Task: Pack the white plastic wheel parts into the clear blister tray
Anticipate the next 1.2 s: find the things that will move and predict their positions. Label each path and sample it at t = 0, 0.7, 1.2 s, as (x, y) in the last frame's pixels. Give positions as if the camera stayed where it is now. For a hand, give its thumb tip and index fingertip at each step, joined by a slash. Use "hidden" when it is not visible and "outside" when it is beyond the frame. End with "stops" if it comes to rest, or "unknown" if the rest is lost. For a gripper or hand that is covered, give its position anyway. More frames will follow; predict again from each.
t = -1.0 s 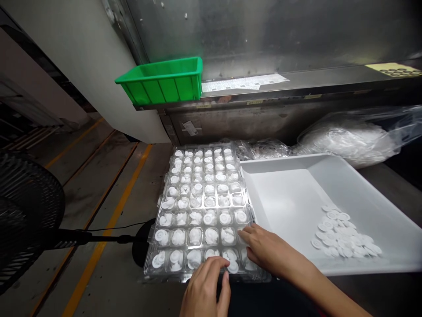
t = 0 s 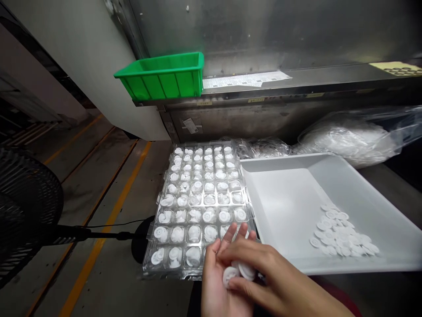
white plastic wheel: (230, 277) (245, 294) hidden
white plastic wheel: (247, 270) (272, 268) (271, 257)
left hand: (222, 239)/(237, 227) (238, 254)/(250, 243) unknown
right hand: (233, 283)/(218, 259) (274, 271)/(251, 255) (266, 297)/(257, 270)

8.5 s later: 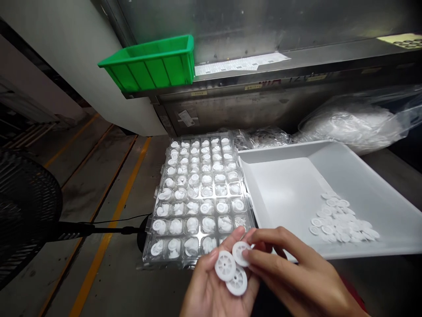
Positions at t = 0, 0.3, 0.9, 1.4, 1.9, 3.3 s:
white plastic wheel: (225, 265) (172, 248) (162, 250) (154, 252) (151, 256) hidden
white plastic wheel: (237, 281) (177, 253) hidden hidden hidden hidden
white plastic wheel: (242, 254) (254, 234) (269, 231) hidden hidden hidden
left hand: (220, 245)/(241, 229) (171, 237)/(177, 232) (152, 239)/(152, 235) (144, 250)/(150, 241) (158, 254)/(166, 243) (222, 232)/(223, 223)
right hand: (261, 264)/(244, 257) (261, 233)/(255, 232) (270, 223)/(265, 227) (236, 235)/(221, 230) (232, 232)/(224, 224) (222, 235)/(224, 231)

